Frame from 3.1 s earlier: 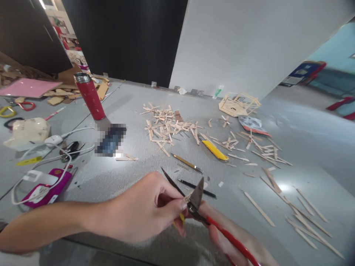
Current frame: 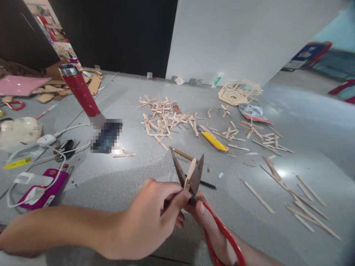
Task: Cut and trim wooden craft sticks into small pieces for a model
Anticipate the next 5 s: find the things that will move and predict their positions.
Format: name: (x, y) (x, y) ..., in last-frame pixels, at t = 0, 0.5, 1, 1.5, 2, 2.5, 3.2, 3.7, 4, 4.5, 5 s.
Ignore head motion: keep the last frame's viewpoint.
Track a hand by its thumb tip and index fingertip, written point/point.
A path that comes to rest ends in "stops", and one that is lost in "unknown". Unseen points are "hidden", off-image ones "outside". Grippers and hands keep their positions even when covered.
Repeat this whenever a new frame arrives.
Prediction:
scissors with red and yellow handles: (192, 201) (193, 198) (188, 195) (236, 183) (221, 178) (221, 179) (204, 198) (192, 201) (185, 202) (188, 200) (185, 205)
wooden craft stick with dark markings: (189, 176) (189, 174) (174, 147) (202, 183) (198, 185) (200, 184) (174, 152) (189, 183) (186, 183) (188, 183) (186, 186)
left hand: (190, 192)/(183, 219) (191, 191)/(183, 217) (176, 164)/(170, 188) (193, 194)/(190, 217) (184, 198)/(188, 214) (187, 197)/(189, 217) (168, 162)/(168, 177) (178, 191)/(176, 215) (175, 194)/(174, 220) (180, 189)/(174, 216) (173, 196)/(172, 224)
right hand: (196, 200)/(184, 217) (200, 201)/(183, 216) (193, 201)/(169, 202) (200, 185)/(202, 204) (195, 185)/(190, 191) (194, 187)/(192, 199) (208, 209)/(188, 217) unknown

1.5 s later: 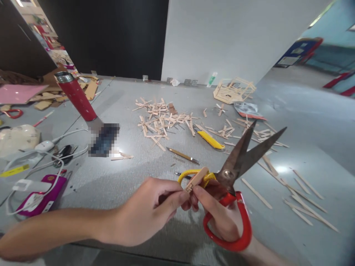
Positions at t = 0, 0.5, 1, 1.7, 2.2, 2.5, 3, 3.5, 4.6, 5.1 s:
scissors with red and yellow handles: (226, 180) (213, 175) (214, 177) (199, 196) (188, 200) (181, 202) (183, 199) (181, 204) stops
wooden craft stick with dark markings: (195, 181) (192, 183) (194, 183) (168, 152) (183, 182) (180, 182) (182, 182) (181, 185) (180, 187) (182, 182)
left hand: (187, 193)/(185, 215) (180, 197)/(184, 213) (182, 196)/(184, 216) (161, 163)/(163, 178) (173, 190)/(171, 214) (170, 194)/(169, 219) (175, 189)/(169, 215) (168, 196)/(168, 223) (180, 194)/(176, 221) (183, 198)/(171, 232)
right hand: (193, 183)/(196, 201) (188, 183)/(185, 190) (188, 185)/(188, 198) (203, 207)/(185, 216) unknown

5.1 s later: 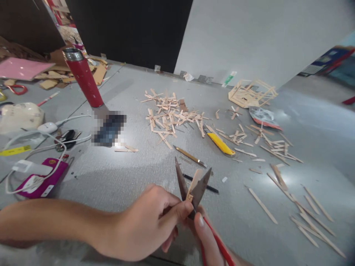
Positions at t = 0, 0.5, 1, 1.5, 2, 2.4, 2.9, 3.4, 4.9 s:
scissors with red and yellow handles: (193, 211) (193, 212) (194, 204) (195, 192) (217, 184) (216, 181) (207, 180) (194, 182) (225, 192)
wooden craft stick with dark markings: (193, 186) (191, 186) (194, 180) (182, 159) (197, 188) (195, 187) (198, 199) (194, 204) (189, 186)
left hand: (194, 204)/(176, 238) (198, 202)/(179, 237) (195, 190)/(181, 225) (186, 173)/(177, 204) (199, 198)/(180, 222) (193, 195)/(178, 220) (181, 201)/(161, 222) (180, 205)/(162, 226) (188, 189)/(188, 196)
right hand: (208, 250)/(175, 234) (204, 258)/(165, 246) (208, 229)/(174, 242) (192, 199)/(178, 210) (198, 190)/(188, 197) (197, 190)/(194, 208) (213, 186)/(193, 208) (188, 195)/(190, 212) (194, 184)/(195, 185)

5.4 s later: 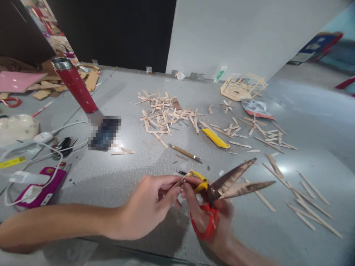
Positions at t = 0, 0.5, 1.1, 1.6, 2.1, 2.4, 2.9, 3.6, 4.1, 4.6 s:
scissors with red and yellow handles: (211, 194) (204, 197) (200, 200) (198, 193) (216, 180) (223, 177) (227, 180) (223, 176) (223, 176) (229, 176)
wooden craft stick with dark markings: (180, 183) (180, 184) (179, 185) (176, 183) (182, 179) (183, 175) (183, 184) (189, 189) (188, 190) (188, 186)
left hand: (187, 188)/(199, 184) (189, 191)/(198, 184) (191, 196)/(198, 203) (189, 193)/(196, 194) (183, 186)/(187, 184) (178, 179)/(179, 172) (177, 184)/(183, 184) (174, 189)/(186, 193) (181, 186)/(180, 196) (180, 175)/(174, 186)
right hand: (186, 187)/(183, 184) (185, 185)/(180, 187) (183, 194)/(177, 188) (178, 189)/(176, 190) (192, 173)/(190, 180) (197, 172)/(193, 171) (194, 176)/(192, 177) (196, 178)/(190, 179) (195, 179)/(189, 181) (199, 177)/(194, 181)

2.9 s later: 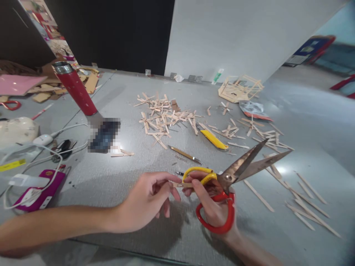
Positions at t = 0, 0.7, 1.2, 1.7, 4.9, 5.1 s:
scissors with red and yellow handles: (225, 181) (221, 176) (221, 177) (226, 177) hidden (182, 201)
wooden craft stick with dark markings: (182, 185) (188, 190) (187, 191) (187, 187) (155, 166) (155, 167)
left hand: (177, 186)/(182, 185) (173, 190)/(185, 194) (180, 187)/(179, 197) (179, 177)/(173, 188) (154, 154)/(139, 169) (154, 154)/(138, 170)

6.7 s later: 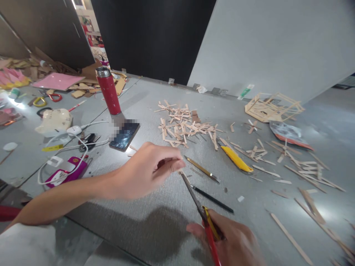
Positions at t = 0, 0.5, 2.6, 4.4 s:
scissors with red and yellow handles: (202, 214) (200, 214) hidden (200, 205)
wooden craft stick with dark markings: (182, 174) (181, 175) (178, 175) (196, 171)
left hand: (181, 162)/(170, 178) (181, 161)/(170, 177) (183, 162)/(172, 174) (187, 156)/(184, 177)

